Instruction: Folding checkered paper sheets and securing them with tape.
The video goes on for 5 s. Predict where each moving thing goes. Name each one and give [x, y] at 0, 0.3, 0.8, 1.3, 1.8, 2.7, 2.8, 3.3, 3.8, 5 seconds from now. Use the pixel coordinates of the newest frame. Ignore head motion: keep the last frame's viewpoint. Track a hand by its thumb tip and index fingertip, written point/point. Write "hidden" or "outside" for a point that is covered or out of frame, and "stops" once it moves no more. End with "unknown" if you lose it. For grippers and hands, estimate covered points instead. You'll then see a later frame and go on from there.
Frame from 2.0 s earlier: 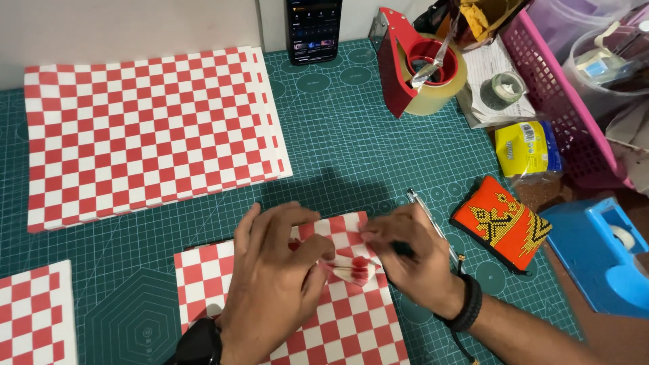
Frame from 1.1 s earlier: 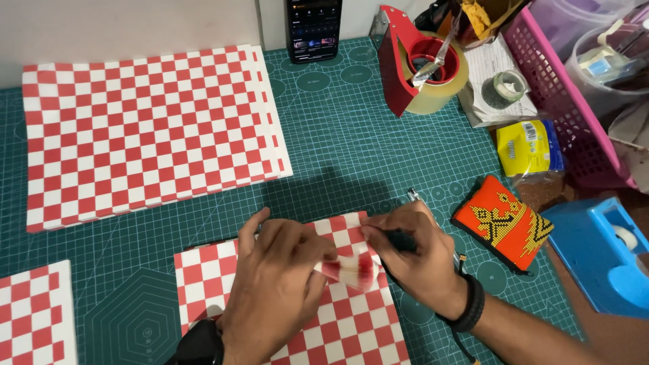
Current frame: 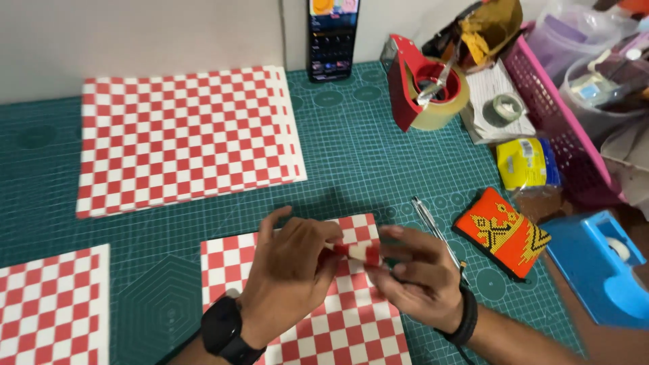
red and white checkered paper sheets: [319, 309] [311, 332] outside outside outside outside outside outside outside outside
stack of red and white checkered paper: [53, 309] [53, 309] [53, 309] [53, 309] [53, 309] [53, 309] [53, 309] [74, 284] [121, 176] [98, 129]
left hand: [328, 254]/[335, 243] [337, 264]/[348, 255] outside unknown
right hand: [374, 272]/[402, 274] [384, 271]/[407, 276] [452, 274]/[407, 259] [375, 362]/[336, 261] outside outside/[39, 343] outside/[32, 348] outside outside outside

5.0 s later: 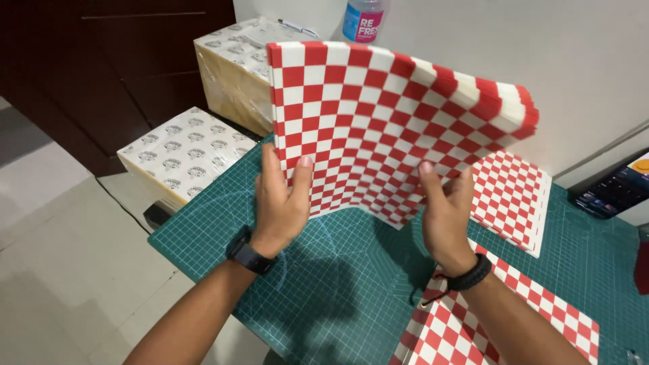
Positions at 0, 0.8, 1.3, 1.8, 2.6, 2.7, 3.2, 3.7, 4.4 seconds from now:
red and white checkered paper sheets: [380, 127] [356, 131] [355, 126] [397, 109] [475, 122] [482, 137] [498, 167] [475, 172] [477, 176]
stack of red and white checkered paper: [380, 127] [343, 133] [325, 124] [372, 108] [463, 121] [471, 137] [483, 170] [458, 178] [466, 181]
left hand: [306, 161]/[293, 146] [297, 173]/[276, 142] [291, 158]/[280, 148] [334, 104]/[312, 68] [376, 126]/[374, 117] [401, 140]/[398, 140] [448, 167]/[446, 165] [442, 173]/[439, 176] [402, 175]/[404, 151]
right hand: [425, 166]/[444, 139] [423, 172]/[440, 154] [442, 160]/[438, 135] [562, 170]/[504, 147] [574, 164]/[568, 153] [579, 168]/[576, 161] [573, 186]/[570, 183] [537, 190]/[536, 184] [541, 187]/[540, 183]

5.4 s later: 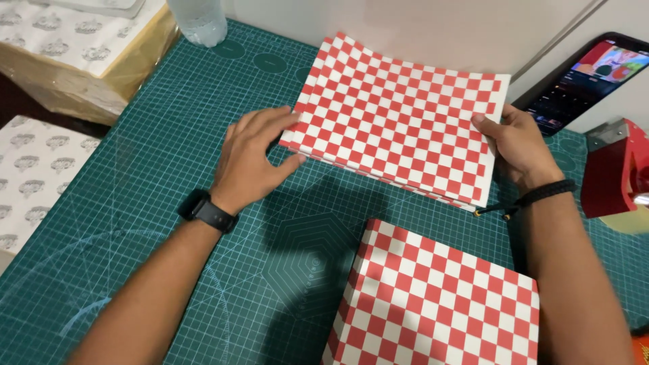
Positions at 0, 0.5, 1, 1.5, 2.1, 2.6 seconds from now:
left hand: [301, 158]/[297, 119] [306, 152]/[310, 137] [307, 152]/[308, 136] [308, 150]/[311, 134] [301, 150]/[299, 108] [296, 158]/[291, 112]
right hand: [473, 117]/[476, 110] [473, 118]/[474, 108] [500, 121]/[510, 109] [443, 200]/[448, 176] outside outside

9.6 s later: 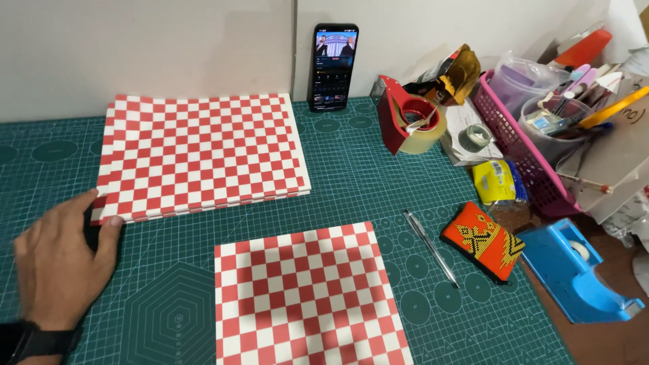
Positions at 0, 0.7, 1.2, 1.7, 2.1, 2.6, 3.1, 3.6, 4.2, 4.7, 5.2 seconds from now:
left hand: [117, 223]/[92, 196] [117, 224]/[92, 195] [113, 222]/[87, 194] [85, 218]/[82, 218] [249, 252]/[249, 279] [344, 234]/[344, 221] [345, 239]/[342, 223] [341, 235]/[338, 233] [330, 239]/[330, 250] [328, 247]/[333, 248] [327, 247]/[335, 248]
right hand: outside [505, 335]/[509, 348] [487, 313]/[491, 328] [512, 331]/[518, 358] [478, 333]/[487, 363] [378, 233]/[384, 221] [368, 250]/[386, 234] [384, 255]/[394, 247] [386, 250]/[403, 241] [378, 253]/[405, 237] [375, 253]/[386, 238]

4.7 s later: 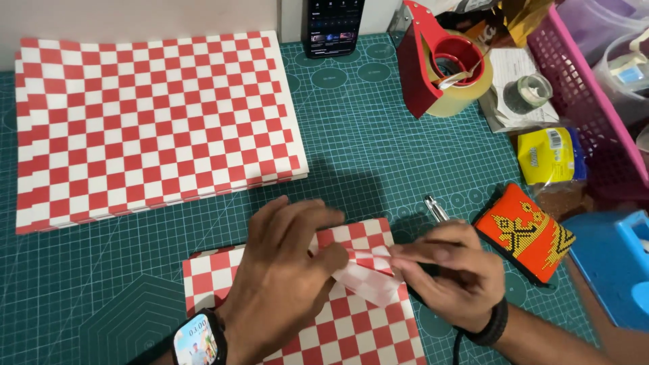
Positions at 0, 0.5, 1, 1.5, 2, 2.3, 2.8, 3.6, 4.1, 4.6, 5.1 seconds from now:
left hand: [329, 257]/[335, 260] [328, 256]/[338, 259] [337, 261]/[344, 262] [340, 262]/[349, 263] [334, 250]/[339, 266] [330, 252]/[340, 267] [338, 248]/[342, 266] [356, 261]/[339, 265] [338, 254]/[342, 263] [333, 254]/[343, 263] [339, 255]/[341, 264]
right hand: [394, 264]/[435, 253] [391, 265]/[407, 251] [392, 260]/[406, 242] [393, 257]/[404, 251] [387, 239]/[412, 228] [387, 242]/[406, 232] [405, 257]/[432, 271] [399, 241]/[421, 236] [392, 243]/[401, 239] [389, 237]/[406, 229] [405, 260]/[412, 269]

